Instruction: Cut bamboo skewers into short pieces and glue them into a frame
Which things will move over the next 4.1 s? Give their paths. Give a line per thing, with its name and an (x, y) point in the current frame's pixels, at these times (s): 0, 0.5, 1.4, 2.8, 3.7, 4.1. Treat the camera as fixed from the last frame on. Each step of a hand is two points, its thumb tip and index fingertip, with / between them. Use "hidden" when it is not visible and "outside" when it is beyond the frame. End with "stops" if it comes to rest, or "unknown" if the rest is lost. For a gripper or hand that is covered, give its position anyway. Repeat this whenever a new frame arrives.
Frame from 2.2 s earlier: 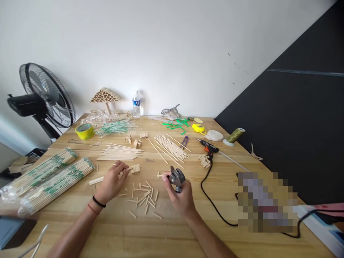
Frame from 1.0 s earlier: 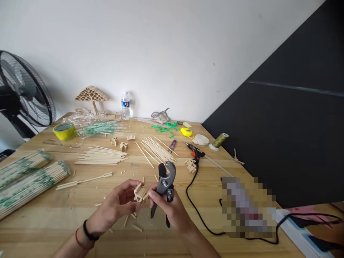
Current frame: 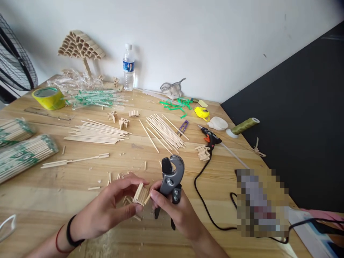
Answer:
grey metal cutter with black handles: (170, 183) (168, 185) (166, 185) (149, 198) (149, 198) (156, 188)
small glued bamboo frame section: (140, 195) (139, 200) (138, 199) (120, 174) (112, 163) (115, 165)
bamboo lattice frame section: (203, 153) (203, 153) (203, 153) (201, 153) (136, 166) (136, 164)
left hand: (140, 207)/(148, 186) (145, 213)/(151, 195) (144, 208)/(147, 194) (128, 175)/(126, 171) (119, 163)/(118, 159) (121, 165)/(120, 161)
right hand: (151, 190)/(151, 198) (149, 195)/(148, 198) (147, 195)/(149, 202) (197, 159)/(196, 143) (133, 175)/(131, 154) (168, 194)/(162, 167)

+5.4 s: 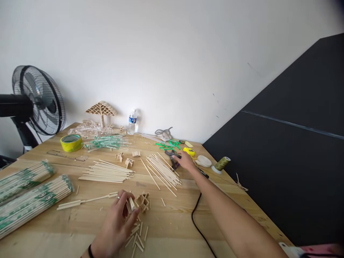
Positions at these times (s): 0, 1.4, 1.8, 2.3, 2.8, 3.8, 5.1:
grey metal cutter with black handles: (175, 158) (183, 161) stops
black and orange hot glue gun: (201, 171) hidden (187, 170) (173, 196) (176, 195) (173, 196) (177, 200)
small glued bamboo frame section: (132, 206) (134, 211) (143, 225) (145, 231) (149, 233) (147, 239) (146, 230)
left hand: (139, 206)/(137, 204) (141, 214)/(140, 210) (148, 232)/(149, 225) (147, 241)/(151, 229) (156, 239)/(152, 230) (151, 244)/(155, 233) (150, 235)/(152, 225)

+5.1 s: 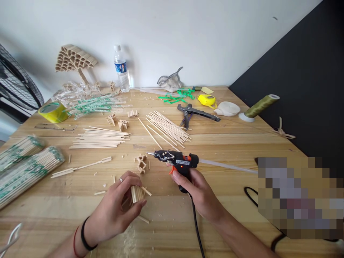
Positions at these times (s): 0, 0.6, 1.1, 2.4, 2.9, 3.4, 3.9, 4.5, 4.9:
black and orange hot glue gun: (178, 160) (182, 160) (180, 178) (177, 185) (176, 185) (177, 182) stops
small glued bamboo frame section: (137, 194) (140, 190) (136, 186) (135, 187) (135, 190) (133, 188) stops
left hand: (142, 198)/(143, 190) (144, 197)/(144, 183) (143, 194)/(142, 181) (143, 194)/(141, 181) (142, 196)/(142, 182) (142, 195)/(140, 186) stops
right hand: (174, 170)/(168, 171) (174, 173)/(170, 173) (168, 184)/(171, 191) (166, 195)/(171, 200) (165, 194)/(169, 200) (164, 191)/(170, 195) (165, 188)/(171, 195) stops

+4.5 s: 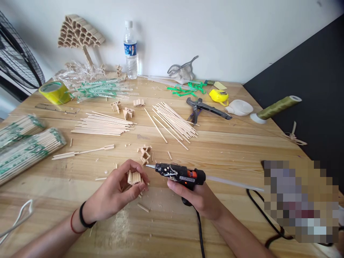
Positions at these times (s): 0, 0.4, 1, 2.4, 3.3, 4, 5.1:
black and orange hot glue gun: (180, 174) (180, 174) (178, 174) (177, 175) (175, 176) (174, 176) (172, 178)
left hand: (145, 183)/(144, 177) (145, 182)/(143, 178) (144, 183)/(144, 178) (144, 184)/(144, 180) (143, 185)/(144, 181) (143, 186)/(144, 182) (143, 188)/(146, 184)
right hand: (167, 180)/(172, 187) (167, 180)/(175, 188) (167, 180)/(175, 187) (165, 180)/(171, 186) (164, 180)/(168, 184) (163, 182)/(167, 186) (161, 184)/(170, 190)

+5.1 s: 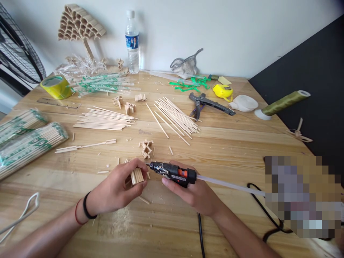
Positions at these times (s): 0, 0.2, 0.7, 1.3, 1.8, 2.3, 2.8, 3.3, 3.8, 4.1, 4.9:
left hand: (144, 181)/(148, 177) (145, 181)/(147, 178) (145, 175)/(140, 169) (145, 175)/(141, 167) (147, 178)/(142, 170) (146, 179)/(143, 172) (145, 179)/(144, 171) (145, 181)/(146, 172) stops

